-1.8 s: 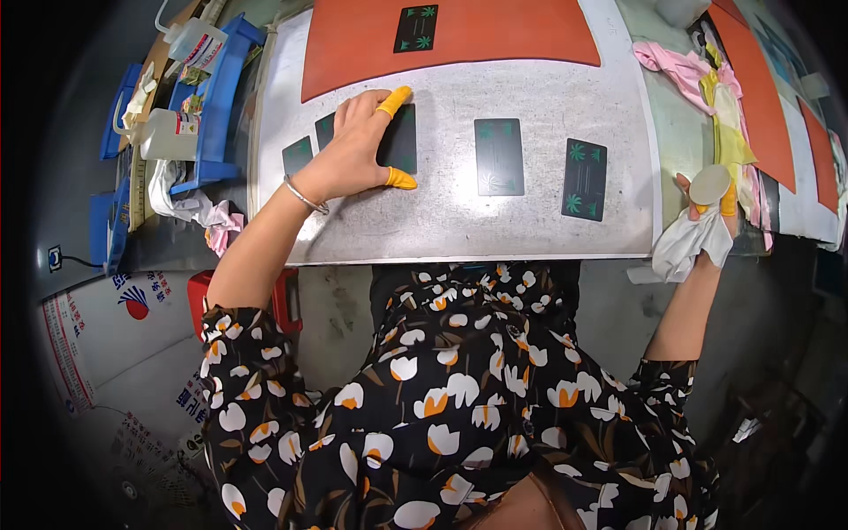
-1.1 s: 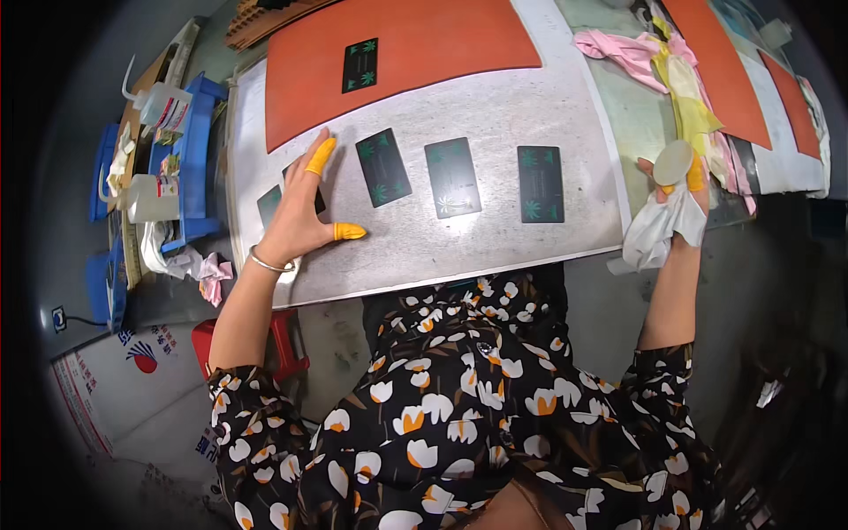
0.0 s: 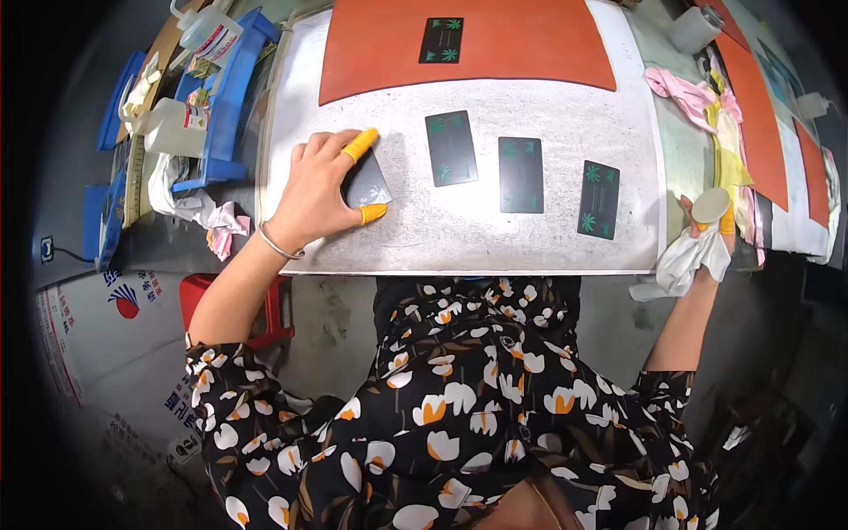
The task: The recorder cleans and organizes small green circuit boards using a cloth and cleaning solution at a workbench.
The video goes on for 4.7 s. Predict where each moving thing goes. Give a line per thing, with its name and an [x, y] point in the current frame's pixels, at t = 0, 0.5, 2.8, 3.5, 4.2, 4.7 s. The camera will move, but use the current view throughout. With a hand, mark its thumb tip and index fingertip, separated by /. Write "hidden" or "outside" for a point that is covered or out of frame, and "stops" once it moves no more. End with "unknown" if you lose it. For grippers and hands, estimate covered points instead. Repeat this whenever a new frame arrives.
black card with green print: hidden [320, 173] [332, 156] stops
black card with green print: [366, 180] [376, 148] stops
black card with green print: [599, 200] [599, 200] [599, 200] [604, 169] [597, 158] [597, 158]
white cloth with round pad: [694, 250] [693, 255] [679, 249] [682, 258] [635, 203] [615, 221]
left hand: [369, 204]/[366, 131] [342, 210]/[321, 124] [558, 304]/[563, 51] [585, 200]/[598, 132] [560, 280]/[579, 225] [561, 277]/[580, 226]
right hand: [727, 207]/[706, 196] [728, 208]/[707, 200] [722, 211]/[705, 199] [720, 209]/[705, 195] [602, 130]/[610, 123] [586, 154]/[601, 150]

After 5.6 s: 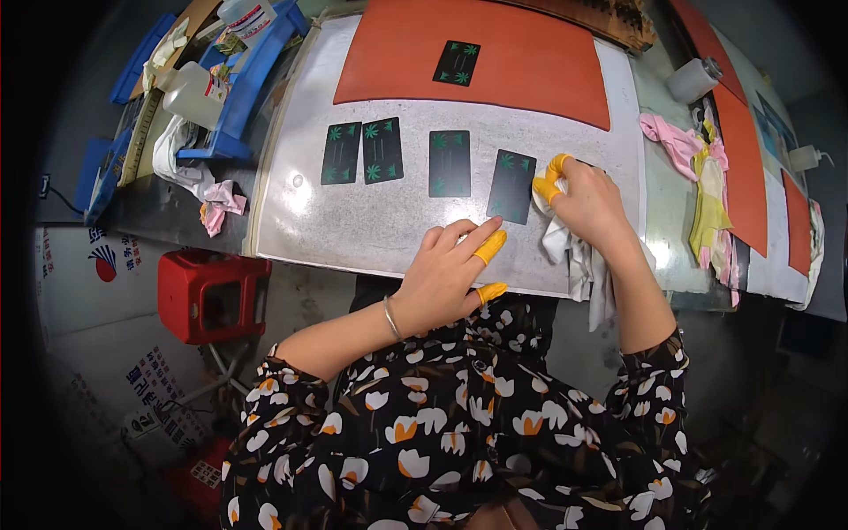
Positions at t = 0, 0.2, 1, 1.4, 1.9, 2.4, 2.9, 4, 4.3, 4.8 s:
black card with green print: [383, 150] [383, 150] [383, 150] [383, 150] [383, 150] [378, 150] [366, 154] stops
white cloth with round pad: [572, 249] [571, 240] [541, 200] [539, 263] [500, 186] [486, 285] [510, 254] [471, 182] [468, 202] [468, 196]
left hand: [485, 288]/[496, 242] [489, 286]/[495, 238] [503, 287]/[499, 234] [474, 279]/[470, 226] [453, 271]/[442, 219] [384, 174]/[371, 124] [375, 255]/[373, 210] [387, 261]/[381, 217] stops
right hand: [546, 187]/[560, 178] [543, 171]/[556, 164] [519, 138]/[529, 133] [510, 207]/[524, 198] [460, 128]/[474, 119] [453, 231]/[467, 217] [475, 199]/[486, 187] [430, 130]/[445, 120] [427, 146]/[434, 134] [443, 133]/[442, 121]

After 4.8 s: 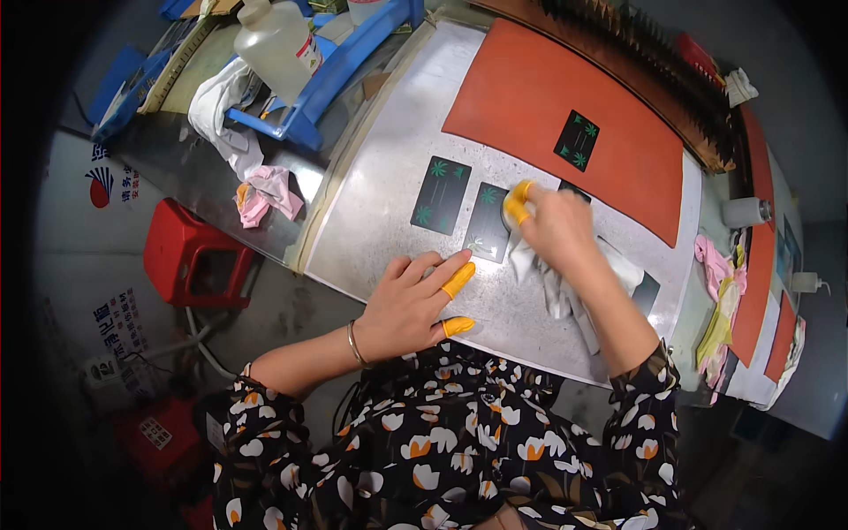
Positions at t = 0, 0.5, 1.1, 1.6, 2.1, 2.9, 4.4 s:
white cloth with round pad: [543, 273] [533, 258] [497, 343] [524, 281] [471, 271] [488, 346] [619, 380]
left hand: [456, 324]/[463, 276] [458, 322]/[461, 273] [436, 289]/[436, 234] [413, 260]/[417, 196] [412, 297]/[413, 253] [357, 259]/[371, 224] [423, 160]/[416, 97]
right hand: [539, 204]/[538, 188] [507, 188]/[519, 177] [476, 287]/[491, 271] [500, 210]/[508, 196] [440, 195]/[456, 189] [451, 307]/[462, 287] [657, 336]/[652, 326]

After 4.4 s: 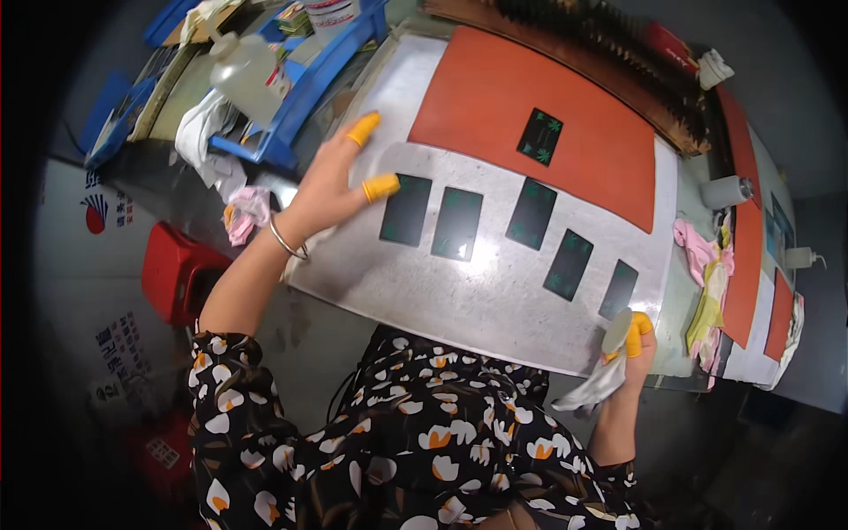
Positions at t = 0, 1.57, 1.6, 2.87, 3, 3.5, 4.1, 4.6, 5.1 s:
black card with green print: [405, 209] [405, 209] [405, 209] outside outside outside outside outside [510, 2]
black card with green print: hidden outside outside hidden hidden hidden outside [422, 192] [430, 181]
white cloth with round pad: [600, 372] [705, 265] [711, 286] [612, 373] [616, 372] [616, 370] [613, 372] [615, 360] [609, 377]
left hand: [387, 177]/[376, 118] [410, 82]/[396, 52] [416, 126]/[407, 72] outside [490, 1]/outside outside outside [420, 148]/[394, 147] outside
right hand: [635, 326]/[630, 316] [742, 238]/[735, 227] [747, 267]/[741, 257] [654, 341]/[651, 333] [654, 343]/[653, 335] [656, 340]/[651, 335] [654, 340]/[651, 332] [657, 326]/[656, 318] [653, 344]/[651, 338]

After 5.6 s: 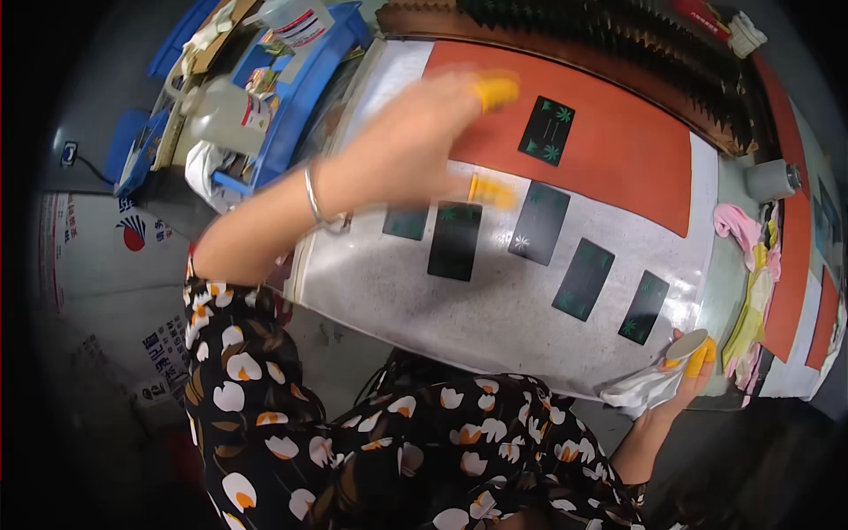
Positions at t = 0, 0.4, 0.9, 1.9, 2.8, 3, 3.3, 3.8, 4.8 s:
black card with green print: [454, 241] [450, 246] outside hidden hidden hidden hidden hidden hidden
black card with green print: [538, 223] [538, 223] [538, 223] [538, 223] [534, 215] outside outside hidden hidden
black card with green print: [583, 280] [583, 280] [583, 280] [583, 280] [583, 280] [583, 280] [583, 280] [583, 280] outside
white cloth with round pad: [651, 383] [647, 365] [638, 377] [640, 375] [638, 369] [635, 379] stops
left hand: [486, 177]/[501, 82] [439, 281]/[453, 196] outside [506, 268]/[541, 186] [517, 233]/[548, 147] outside outside [579, 89]/[581, 30] outside
right hand: [697, 346]/[698, 334] [696, 328]/[695, 315] [687, 341]/[687, 332] [692, 335]/[690, 323] [689, 333]/[689, 323] [685, 340]/[685, 330] stops

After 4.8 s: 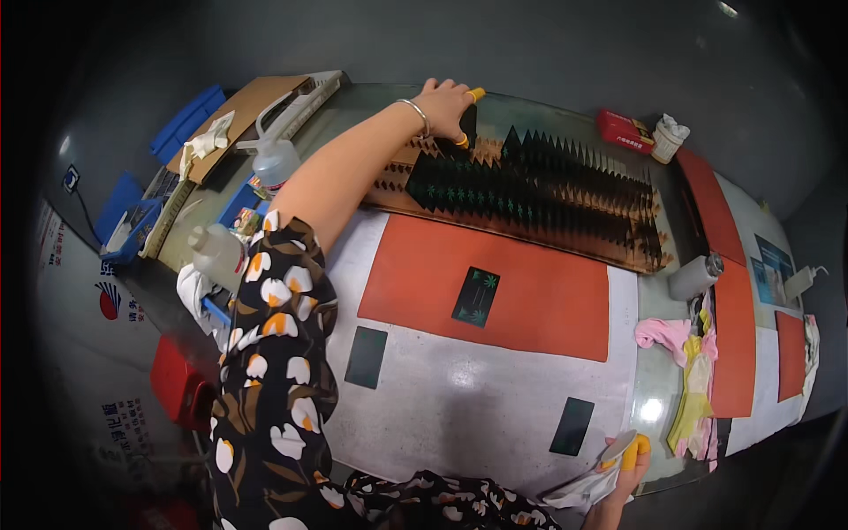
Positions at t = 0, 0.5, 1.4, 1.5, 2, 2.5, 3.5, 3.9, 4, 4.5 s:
black card with green print: [571, 427] [571, 427] [577, 413] [564, 330] [484, 134] hidden hidden hidden hidden hidden
black card with green print: [476, 297] [476, 297] [476, 297] [476, 297] [476, 297] [476, 297] [521, 412] stops
white cloth with round pad: [590, 482] [589, 480] [598, 476] [597, 480] [597, 485] [593, 485] [596, 467] [603, 472] [604, 470] [597, 472]
left hand: [460, 136]/[469, 95] [480, 132]/[495, 102] [559, 435]/[593, 369] [549, 359]/[573, 276] [472, 144]/[485, 114] [483, 127]/[494, 104] [510, 438]/[531, 379] [364, 382]/[362, 312] [364, 382]/[365, 313] [376, 386]/[374, 324]
right hand: [631, 442]/[629, 439] [628, 445]/[626, 438] [640, 438]/[635, 428] [639, 442]/[635, 434] [640, 442]/[634, 438] [640, 444]/[639, 433] [643, 424]/[639, 415] [647, 433]/[647, 419] [648, 432]/[647, 418] [642, 431]/[639, 421]

